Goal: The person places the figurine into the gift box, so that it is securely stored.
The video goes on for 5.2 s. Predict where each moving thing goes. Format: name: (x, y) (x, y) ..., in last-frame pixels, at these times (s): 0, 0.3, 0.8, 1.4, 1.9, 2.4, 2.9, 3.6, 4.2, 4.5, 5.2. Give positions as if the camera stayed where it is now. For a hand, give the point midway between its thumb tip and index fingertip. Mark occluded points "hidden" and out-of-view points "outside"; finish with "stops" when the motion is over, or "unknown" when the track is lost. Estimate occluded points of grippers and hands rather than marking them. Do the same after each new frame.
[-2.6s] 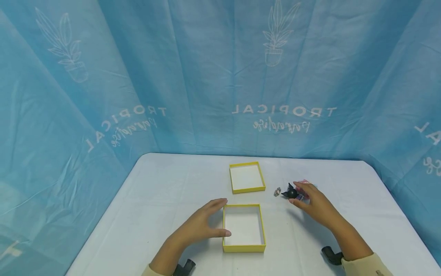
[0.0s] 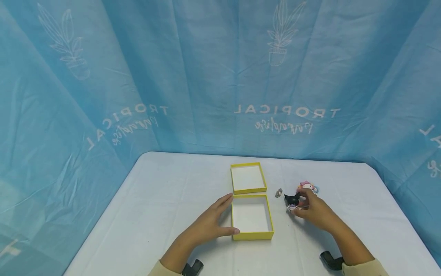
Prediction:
black and purple Kuromi figurine: (292, 202) (293, 200) (297, 198) (295, 197) (290, 198) (285, 196) (280, 197) (271, 200) (265, 202) (262, 203) (254, 209)
right hand: (286, 201) (287, 198) (286, 194) (284, 195) (278, 197) (273, 196) (269, 197) (261, 200) (255, 201) (253, 203) (245, 209)

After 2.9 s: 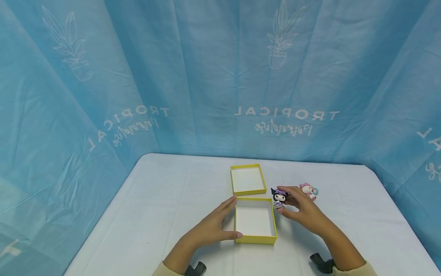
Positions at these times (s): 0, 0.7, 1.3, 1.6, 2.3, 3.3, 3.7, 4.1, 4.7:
black and purple Kuromi figurine: (280, 198) (270, 201) (264, 203) (262, 204) (254, 210) (247, 213) stops
right hand: (268, 198) (261, 201) (255, 202) (253, 204) (245, 210) (240, 212) stops

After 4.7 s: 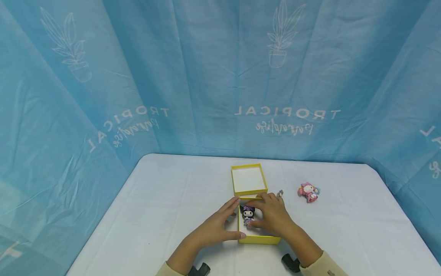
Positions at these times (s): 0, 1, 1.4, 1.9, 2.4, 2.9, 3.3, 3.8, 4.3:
right hand: (240, 213) (239, 212) (240, 207) (250, 196) (257, 191) (264, 188) (267, 187) (270, 190) (271, 192)

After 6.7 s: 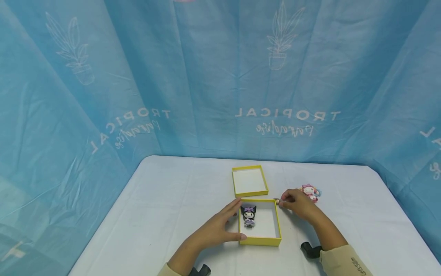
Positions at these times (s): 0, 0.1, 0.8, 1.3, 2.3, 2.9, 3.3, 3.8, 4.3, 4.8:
small metallic ring charm: (278, 201) (278, 201) (280, 198) (280, 199) (279, 198) (279, 198) (277, 199) (272, 201) (266, 208) (262, 211)
right hand: (273, 202) (273, 202) (274, 197) (271, 196) (270, 197) (268, 195) (267, 195) (262, 198) (256, 202) (252, 206)

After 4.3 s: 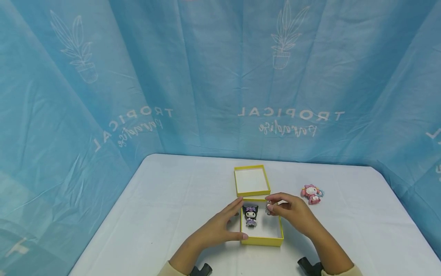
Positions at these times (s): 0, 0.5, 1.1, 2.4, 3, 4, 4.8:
small metallic ring charm: (269, 208) (264, 211) (259, 214) (251, 225) (249, 229) stops
right hand: (259, 202) (254, 206) (250, 212) (242, 224) (240, 228) stops

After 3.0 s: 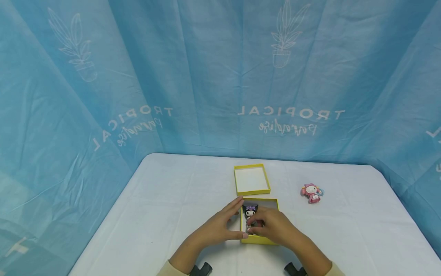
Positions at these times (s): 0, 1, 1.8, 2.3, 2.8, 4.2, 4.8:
right hand: (240, 227) (240, 231) (240, 231) (240, 227) (240, 221) (258, 204) (269, 196)

